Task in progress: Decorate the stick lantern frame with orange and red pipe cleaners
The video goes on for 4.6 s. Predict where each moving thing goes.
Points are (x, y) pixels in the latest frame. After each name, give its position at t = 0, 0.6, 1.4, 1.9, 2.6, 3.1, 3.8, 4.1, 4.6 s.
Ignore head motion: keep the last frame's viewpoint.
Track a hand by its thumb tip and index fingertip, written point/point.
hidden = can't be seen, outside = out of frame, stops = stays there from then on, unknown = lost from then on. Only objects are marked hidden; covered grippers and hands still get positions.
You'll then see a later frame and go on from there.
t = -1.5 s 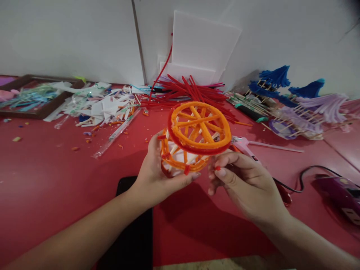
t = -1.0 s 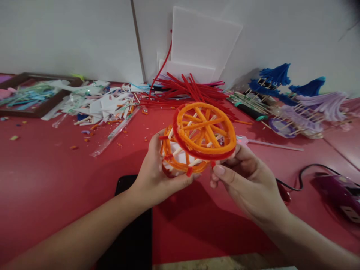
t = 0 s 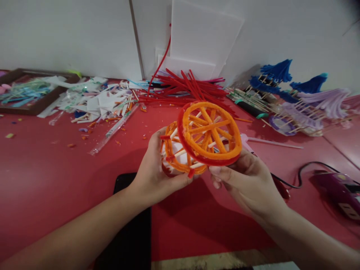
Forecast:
orange pipe cleaner and stick lantern frame: (200, 140) (201, 140) (203, 141) (192, 139) (163, 126) (164, 125) (169, 128) (171, 129) (172, 130)
pink hot glue gun: (245, 140) (245, 140) (245, 140) (245, 140) (240, 140) (281, 114) (262, 173) stops
short red pipe cleaner piece: hidden hidden hidden (203, 162) (179, 153) (165, 148) (173, 156) stops
left hand: (200, 175)/(178, 132) (201, 176)/(177, 131) (202, 178)/(180, 131) (200, 179)/(197, 148) (178, 161)/(183, 126) (191, 161)/(179, 132) (192, 157)/(179, 139) (194, 159)/(180, 141) (193, 157)/(173, 136)
right hand: (210, 168)/(218, 162) (210, 170)/(222, 164) (212, 169)/(216, 162) (212, 161)/(214, 155) (242, 146)/(246, 157) (248, 131)/(256, 134) (233, 169)/(233, 167) (232, 167)/(234, 168) (233, 166)/(236, 169)

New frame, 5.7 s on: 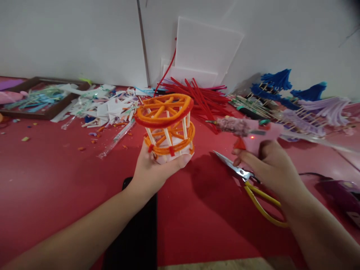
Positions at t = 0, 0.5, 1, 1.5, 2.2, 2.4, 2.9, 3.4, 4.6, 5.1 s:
orange pipe cleaner and stick lantern frame: (168, 129) (168, 129) (170, 129) (170, 129) (170, 129) (171, 129) (180, 137) (181, 138) stops
short red pipe cleaner piece: (172, 151) (172, 151) (174, 151) (174, 151) (174, 151) (173, 151) (173, 158) (177, 156) stops
short red pipe cleaner piece: hidden (197, 169) hidden hidden hidden hidden (223, 157) (226, 159) (227, 162) (228, 161)
left hand: (194, 156)/(180, 136) (192, 154)/(181, 137) (193, 156)/(186, 141) (194, 156)/(185, 139) (196, 157)/(185, 140) (195, 156)/(185, 140) (201, 169)/(198, 150) stops

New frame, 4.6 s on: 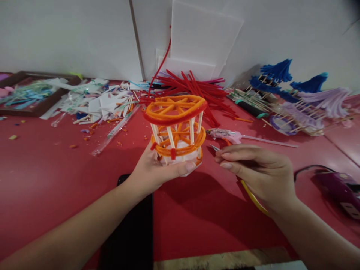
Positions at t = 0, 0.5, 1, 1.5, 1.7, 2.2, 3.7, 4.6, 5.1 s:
orange pipe cleaner and stick lantern frame: (177, 134) (178, 134) (177, 134) (190, 139) (190, 137) (194, 140) (192, 139) (177, 134) (161, 125)
short red pipe cleaner piece: (173, 154) (173, 154) (173, 154) (186, 168) (186, 167) (190, 170) (189, 171) (158, 141) (141, 136)
short red pipe cleaner piece: (223, 157) (224, 156) (225, 158) (221, 163) (218, 167) (216, 161) (210, 162) (179, 144) (160, 135)
left hand: (199, 166)/(195, 145) (198, 165)/(194, 145) (198, 166)/(193, 145) (204, 174)/(189, 141) (193, 157)/(184, 138) (175, 135)/(186, 143) (202, 163)/(186, 139) (178, 151)/(169, 136) (168, 142)/(168, 128)
right hand: (220, 165)/(223, 157) (221, 166)/(229, 160) (222, 166)/(229, 163) (217, 168)/(218, 162) (215, 171)/(218, 169) (217, 163)/(236, 159) (219, 163)/(227, 160) unknown

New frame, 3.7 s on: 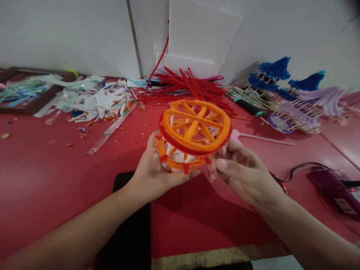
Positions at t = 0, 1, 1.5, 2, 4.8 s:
orange pipe cleaner and stick lantern frame: (190, 137) (175, 132) (159, 123) (169, 128) (171, 130)
pink hot glue gun: (235, 135) hidden hidden (263, 186) hidden
short red pipe cleaner piece: (186, 169) (155, 139) (138, 134) (149, 151) (142, 141)
short red pipe cleaner piece: (208, 160) (177, 142) (158, 133) (174, 157) (160, 157)
left hand: (200, 161)/(184, 137) (176, 150)/(166, 134) (166, 140)/(166, 126) (188, 158)/(161, 128) (187, 163)/(185, 143)

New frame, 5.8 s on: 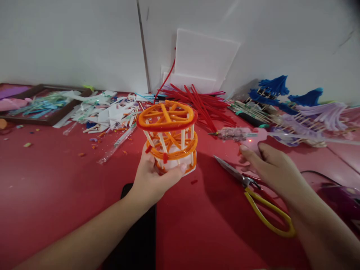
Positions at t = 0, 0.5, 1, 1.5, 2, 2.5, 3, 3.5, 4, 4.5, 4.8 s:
orange pipe cleaner and stick lantern frame: (170, 139) (168, 136) (174, 137) (193, 144) (196, 146) (197, 146) (163, 131) (166, 136) (170, 138) (188, 143) (194, 147)
pink hot glue gun: (247, 138) (238, 151) stops
short red pipe cleaner piece: (148, 149) (149, 148) (155, 150) (170, 160) (172, 163) (172, 163) (145, 144) (146, 146) (148, 145) (161, 152) (166, 155)
short red pipe cleaner piece: (165, 158) (167, 153) (174, 157) (190, 171) (192, 173) (192, 173) (162, 147) (157, 152) (159, 153) (176, 168) (179, 172)
short red pipe cleaner piece: (194, 181) (200, 177) (206, 172) (213, 167) (209, 166) (209, 167) (182, 140) (178, 147) (180, 149) (197, 169) (201, 176)
left hand: (189, 163)/(188, 146) (191, 159)/(180, 140) (193, 164)/(172, 141) (194, 173)/(175, 140) (194, 175)/(175, 138) (192, 174)/(175, 137) (185, 153)/(175, 138) (193, 165)/(179, 150) (193, 162)/(186, 146) (196, 172)/(175, 140) (198, 178)/(180, 141)
right hand: (238, 147)/(255, 160) (221, 167)/(220, 168) (205, 175)/(200, 179) (217, 169)/(229, 165) (213, 168)/(226, 166) (210, 170)/(225, 168) (203, 167)/(197, 162) (202, 168)/(197, 172) (210, 173)/(204, 173) (222, 165)/(218, 156) (221, 167)/(230, 158)

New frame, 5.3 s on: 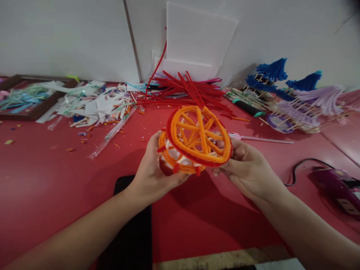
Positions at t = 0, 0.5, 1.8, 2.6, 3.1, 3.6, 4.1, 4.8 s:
orange pipe cleaner and stick lantern frame: (192, 141) (192, 140) (195, 142) (165, 139) (186, 138) (170, 134) stops
pink hot glue gun: (235, 137) (235, 137) (235, 137) (233, 141) (245, 150) (270, 171) (262, 168) (263, 168)
short red pipe cleaner piece: (176, 168) (175, 167) (178, 168) (140, 151) (141, 143) (141, 136) stops
short red pipe cleaner piece: (198, 171) (197, 169) (200, 171) (156, 159) (158, 145) (150, 151) stops
short red pipe cleaner piece: hidden hidden hidden (181, 151) (176, 160) (173, 157) (175, 159) (173, 157)
left hand: (193, 173)/(175, 132) (194, 173)/(176, 133) (194, 176)/(176, 134) (189, 176)/(185, 137) (180, 164)/(172, 138) (166, 147)/(162, 141) (162, 141)/(164, 134) (161, 141)/(160, 138)
right hand: (215, 161)/(221, 150) (217, 159)/(221, 154) (218, 160)/(217, 164) (235, 150)/(242, 154) unknown

